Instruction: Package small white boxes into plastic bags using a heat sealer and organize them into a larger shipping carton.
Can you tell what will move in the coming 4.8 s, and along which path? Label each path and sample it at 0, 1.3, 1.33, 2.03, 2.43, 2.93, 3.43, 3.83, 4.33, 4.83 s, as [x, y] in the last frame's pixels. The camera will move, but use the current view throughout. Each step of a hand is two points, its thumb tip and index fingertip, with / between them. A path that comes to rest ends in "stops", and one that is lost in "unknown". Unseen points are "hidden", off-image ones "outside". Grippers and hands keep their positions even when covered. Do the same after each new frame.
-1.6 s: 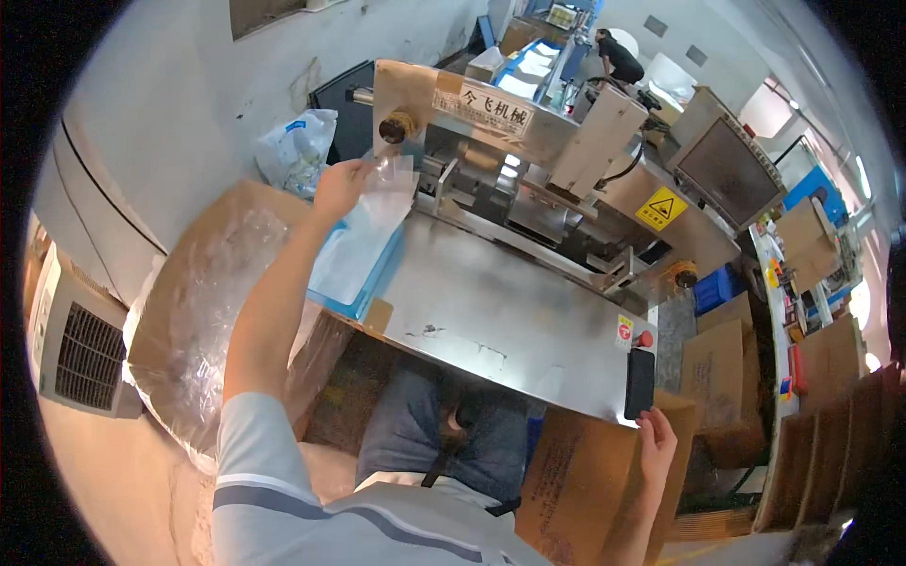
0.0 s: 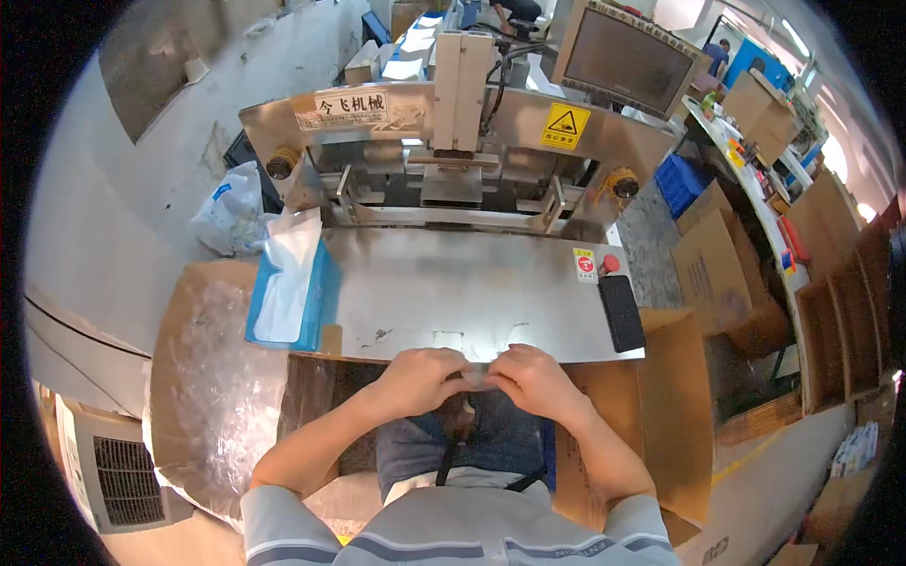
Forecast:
clear plastic bag: [476, 376] [449, 214] [450, 216] [451, 229] [451, 238] [456, 233] hidden hidden hidden hidden
white box-shaped tissue pack: hidden hidden hidden hidden hidden [424, 222] [424, 222] [424, 222] [456, 244] [524, 308]
left hand: [472, 380]/[472, 373] [440, 196]/[436, 189] [442, 197]/[438, 188] [475, 321]/[455, 292] [470, 321]/[450, 293] [453, 312]/[420, 279] [450, 311]/[416, 280] [435, 271]/[403, 253] [472, 284]/[443, 251] [425, 213]/[406, 205]
right hand: [496, 381]/[503, 378] [487, 194]/[491, 197] [487, 193]/[492, 196] [468, 214]/[472, 189] [469, 201]/[475, 179] [464, 192]/[474, 170] [502, 239]/[506, 224] [496, 255]/[501, 240] [508, 258]/[501, 254] [551, 318]/[552, 298]

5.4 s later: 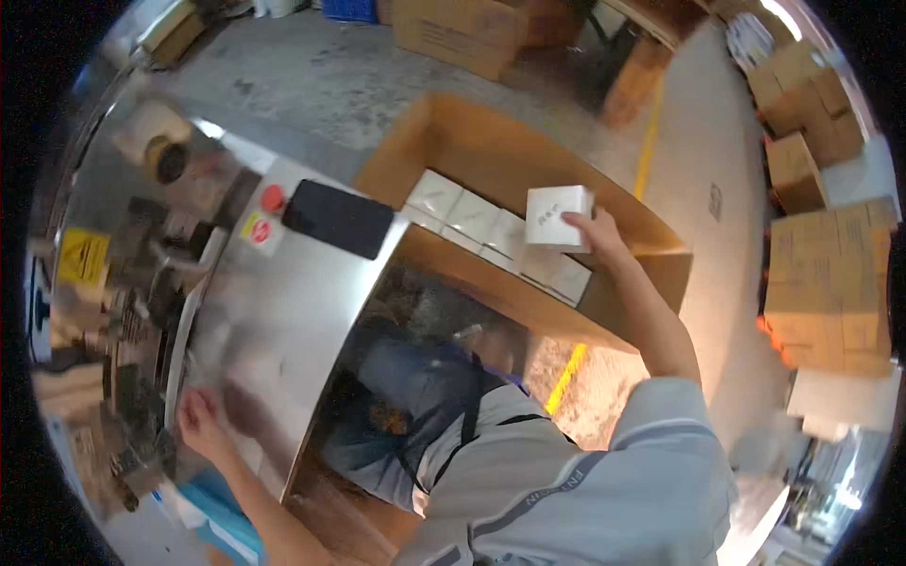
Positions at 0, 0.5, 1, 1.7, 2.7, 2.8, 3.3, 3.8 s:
clear plastic bag: hidden hidden hidden hidden [270, 518] [286, 479] [344, 504] [321, 470]
white box-shaped tissue pack: [558, 218] [536, 297] hidden hidden hidden hidden hidden hidden
clear plastic offcut strip: [194, 393] [254, 367] [308, 391] hidden hidden hidden hidden hidden
left hand: [199, 394]/[195, 386] [286, 391]/[282, 382] [309, 400]/[308, 390] [226, 531]/[223, 531] [262, 503]/[250, 500] [286, 504]/[263, 492] [322, 482]/[335, 488] [328, 478]/[311, 463]
right hand: [570, 216]/[576, 208] [544, 304]/[547, 312] [482, 243]/[476, 237] [462, 230]/[466, 191] [291, 488]/[232, 451] [301, 480]/[287, 463] [312, 465]/[304, 472] [335, 454]/[330, 448]

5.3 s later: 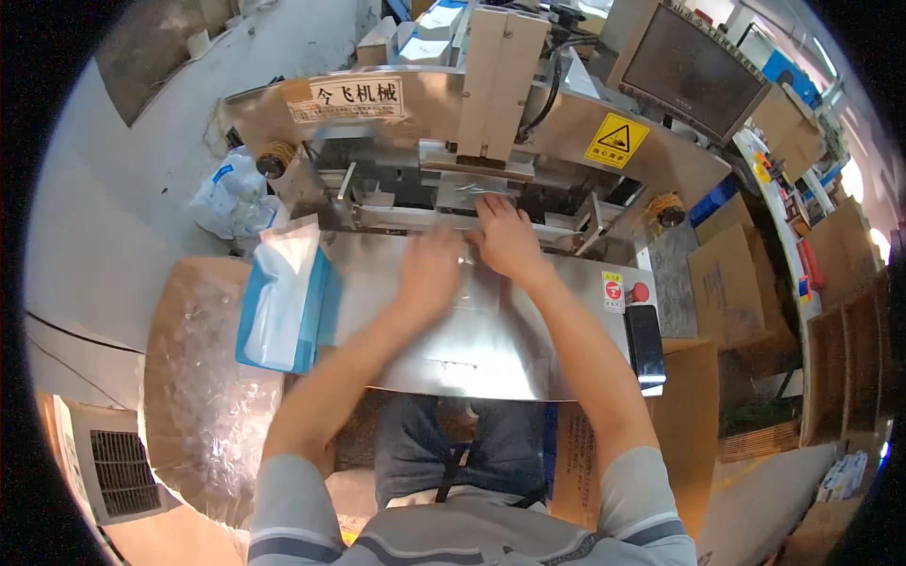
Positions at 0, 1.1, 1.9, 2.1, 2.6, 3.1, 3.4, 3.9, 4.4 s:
white box-shaped tissue pack: hidden hidden [462, 258] [462, 258] [462, 258] [473, 310] [502, 367] [531, 394] [558, 374]
left hand: [466, 263]/[454, 239] [459, 346]/[440, 318] [452, 343]/[423, 313] [450, 340]/[420, 310] [447, 324]/[413, 296] [455, 323]/[433, 307] [481, 349]/[477, 310] [575, 349]/[576, 333] [179, 358]/[157, 350]
right hand: [477, 233]/[485, 199] [484, 206]/[491, 185] [528, 271]/[534, 244] [533, 284]/[537, 260] [534, 272]/[540, 254] [515, 317]/[531, 279] [525, 393]/[522, 317] [537, 410]/[571, 307] [567, 408]/[616, 321]

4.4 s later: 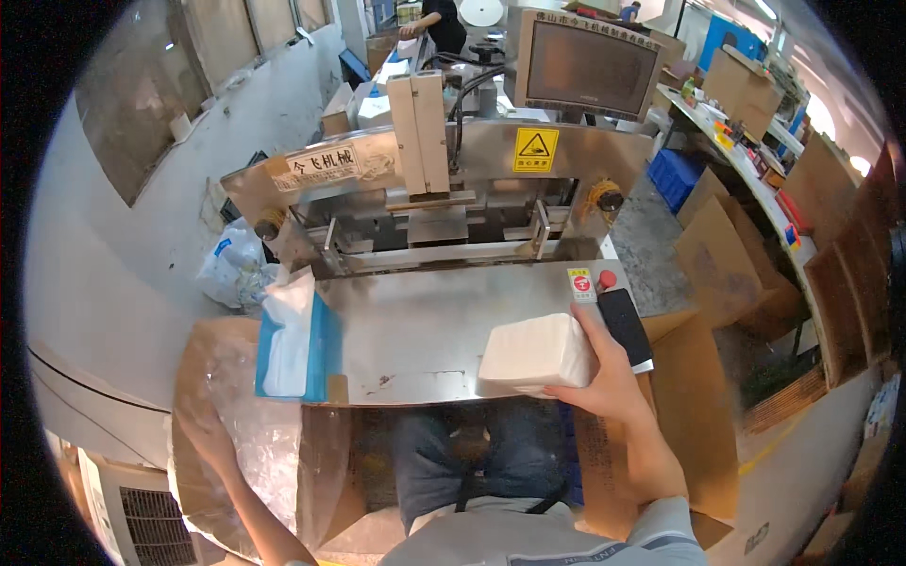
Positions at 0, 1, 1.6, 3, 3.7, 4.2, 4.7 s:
clear plastic bag: hidden hidden hidden hidden [334, 281] [480, 396] [487, 422]
white box-shaped tissue pack: [535, 355] [664, 378] [653, 478] hidden hidden hidden hidden
left hand: [210, 392]/[189, 384] [542, 362]/[531, 320] [519, 357]/[513, 324] [309, 305]/[282, 293] [320, 276]/[320, 270] [466, 406]/[460, 404] [493, 425]/[495, 402]
right hand: [553, 388]/[581, 303] [668, 393]/[681, 371] [656, 480]/[656, 486] [673, 399]/[674, 390] [640, 363]/[650, 338] [502, 396]/[507, 395] [497, 417]/[501, 413]

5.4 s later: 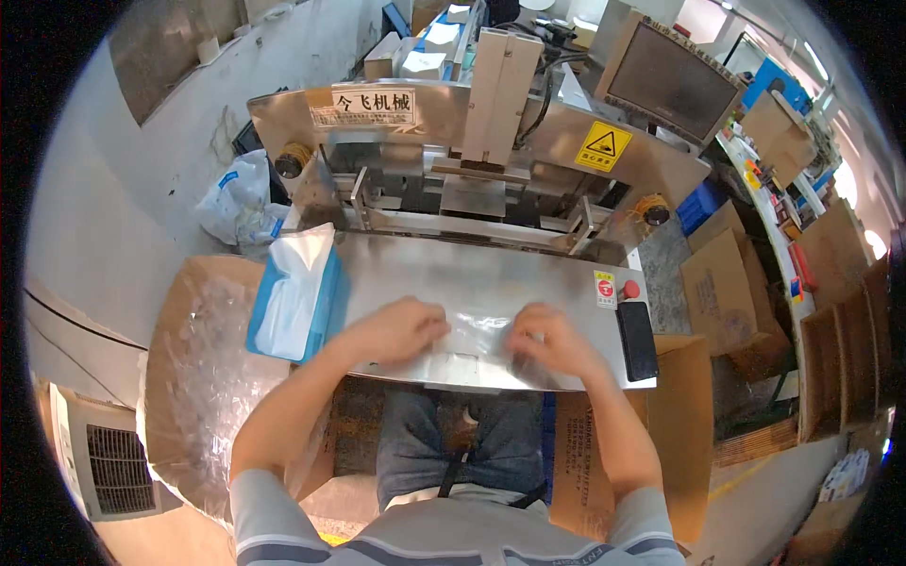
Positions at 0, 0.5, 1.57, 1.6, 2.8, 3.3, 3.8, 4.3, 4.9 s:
clear plastic bag: [477, 344] [460, 256] [474, 234] [468, 241] [470, 230] hidden hidden hidden hidden
white box-shaped tissue pack: hidden hidden hidden hidden hidden [475, 255] [472, 254] [478, 306] [601, 301]
left hand: [445, 330]/[435, 333] [454, 211]/[451, 214] [475, 283]/[466, 253] [481, 318]/[472, 286] [468, 333]/[436, 301] unknown
right hand: [520, 342]/[520, 344] [508, 227]/[512, 226] [488, 231]/[493, 206] [489, 231]/[494, 206] [488, 205]/[494, 185] [518, 239]/[523, 223] [502, 257]/[511, 247] [525, 310]/[546, 267] [647, 311]/[621, 291]

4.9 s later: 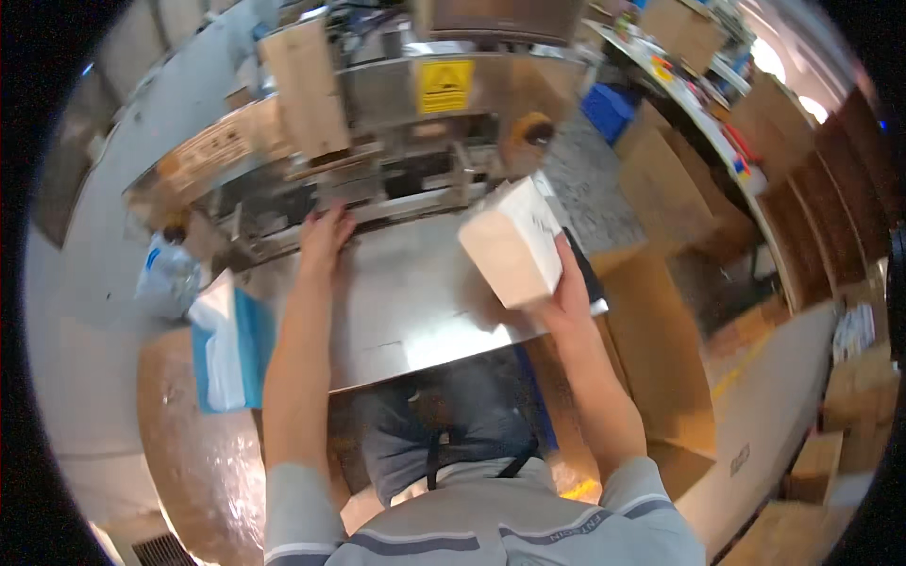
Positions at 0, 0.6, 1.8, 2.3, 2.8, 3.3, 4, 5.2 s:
white box-shaped tissue pack: [514, 242] [567, 234] [532, 322] [678, 341] [613, 453] [591, 466] hidden hidden
clear plastic offcut strip: [334, 211] [190, 325] hidden hidden hidden hidden hidden hidden
left hand: [342, 203]/[330, 205] [185, 331]/[184, 320] [532, 366]/[524, 309] [508, 325]/[493, 279] [484, 318]/[480, 288] [492, 317]/[491, 288] [219, 291]/[199, 277] [207, 269]/[202, 268]
right hand: [565, 237]/[534, 225] [613, 255]/[578, 234] [549, 370]/[610, 294] [686, 359]/[718, 340] [622, 451]/[620, 455] [596, 469]/[600, 468] [634, 337]/[635, 326] [576, 312]/[579, 292]

